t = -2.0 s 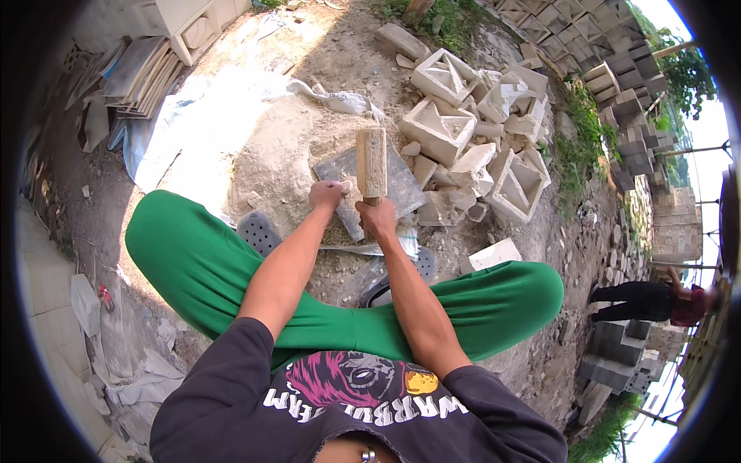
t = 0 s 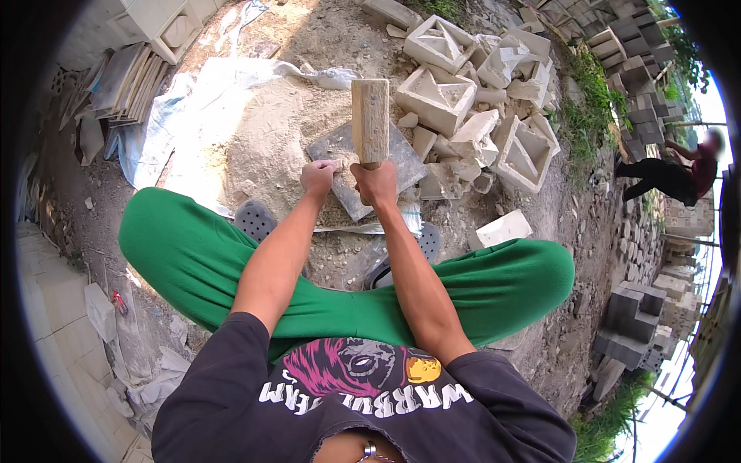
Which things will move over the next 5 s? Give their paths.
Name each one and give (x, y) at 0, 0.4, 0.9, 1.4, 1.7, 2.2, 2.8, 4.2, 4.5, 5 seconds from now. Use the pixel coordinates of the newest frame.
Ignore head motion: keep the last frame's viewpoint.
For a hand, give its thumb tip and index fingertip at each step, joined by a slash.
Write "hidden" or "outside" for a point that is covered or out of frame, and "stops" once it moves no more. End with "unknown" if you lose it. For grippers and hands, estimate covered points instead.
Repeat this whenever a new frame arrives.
wooden mallet: (370, 125) (364, 120) (367, 121) (360, 129) (358, 154) (355, 152) (360, 147) (356, 141) (367, 137) (363, 141)
left hand: (335, 164)/(334, 164) (333, 160)/(331, 161) (334, 158)/(330, 160) (334, 159)/(331, 159) (337, 156)/(332, 160) (336, 158)/(332, 159) (336, 157)/(332, 158) (320, 156)/(319, 161) stops
right hand: (353, 173)/(360, 180) (354, 171)/(361, 176) (356, 170)/(360, 175) (353, 179)/(359, 183) (353, 194)/(361, 198) (356, 191)/(363, 194) stops

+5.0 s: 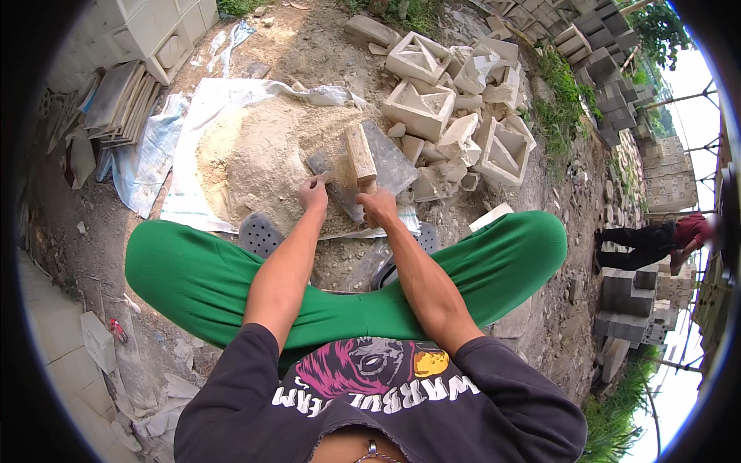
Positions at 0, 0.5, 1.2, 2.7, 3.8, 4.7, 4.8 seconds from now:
left hand: (323, 175)/(322, 178) (320, 169)/(320, 167) (307, 167)/(314, 168) (329, 174)/(324, 175) (330, 175)/(328, 172) (342, 170)/(340, 171) (343, 171)/(341, 171)
right hand: (360, 199)/(366, 204) (363, 199)/(369, 205) (358, 197)/(361, 203) (358, 202)/(367, 204) (359, 203)/(365, 206) (360, 193)/(365, 195) (360, 186)/(365, 189)

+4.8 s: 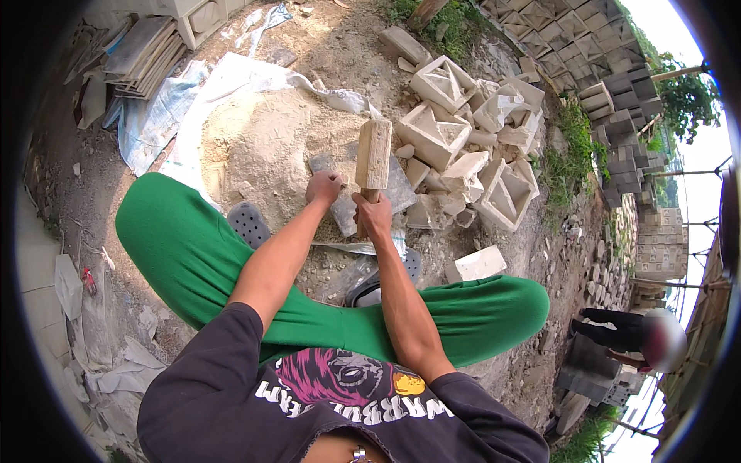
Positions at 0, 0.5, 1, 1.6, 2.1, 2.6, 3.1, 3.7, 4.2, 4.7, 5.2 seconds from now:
wooden mallet: (373, 157) (379, 148) (376, 155) (371, 144) (375, 140) (354, 164) (351, 175) (373, 177) (376, 173) (359, 171) (356, 176)
left hand: (341, 178)/(339, 178) (340, 178)/(339, 176) (336, 174)/(334, 173) (312, 177)/(310, 183) (318, 179)/(317, 183) (326, 185)/(318, 184) (334, 187)/(330, 169) (336, 179)/(338, 166) (279, 215)/(277, 216) (286, 230)/(286, 227) (311, 218)/(305, 217)
right hand: (355, 198)/(359, 202) (358, 192)/(363, 195) (357, 195)/(361, 199) (354, 191)/(358, 195) (357, 187)/(360, 193) (349, 205)/(356, 212) (347, 215)/(353, 221) (362, 211)/(369, 214) (352, 202)/(354, 207) (348, 203)/(357, 206) (352, 211)/(369, 211)

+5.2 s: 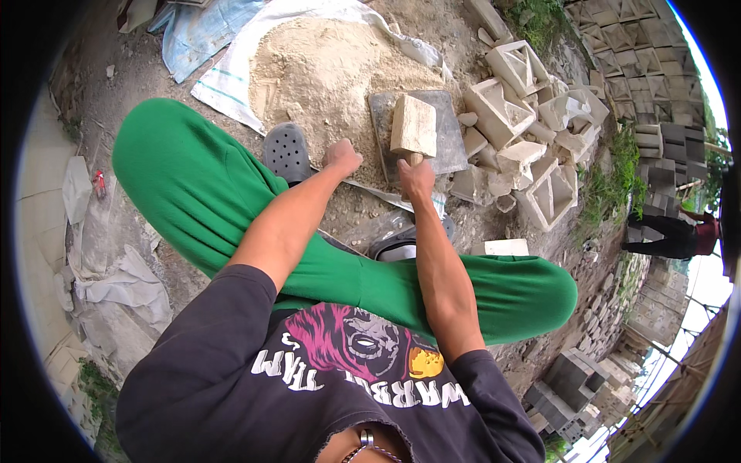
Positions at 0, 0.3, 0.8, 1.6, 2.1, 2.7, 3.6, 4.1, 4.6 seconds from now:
wooden mallet: (413, 128) (427, 125) (417, 134) (429, 134) (430, 124) (407, 133) stops
white woven sack with sand: (241, 56) (241, 56) (241, 56) (246, 57) (248, 50) (257, 37) (247, 46) stops
left hand: (355, 158)/(348, 155) (365, 160)/(359, 156) (350, 181)/(342, 177) (347, 170)/(346, 171) (334, 166)/(332, 170) (312, 156)/(315, 156) (316, 134)/(314, 133) stops
right hand: (400, 162)/(417, 167) (407, 160)/(426, 163) (402, 167)/(422, 170) (404, 164)/(421, 170) (407, 155)/(423, 162) (385, 159)/(402, 168) stops

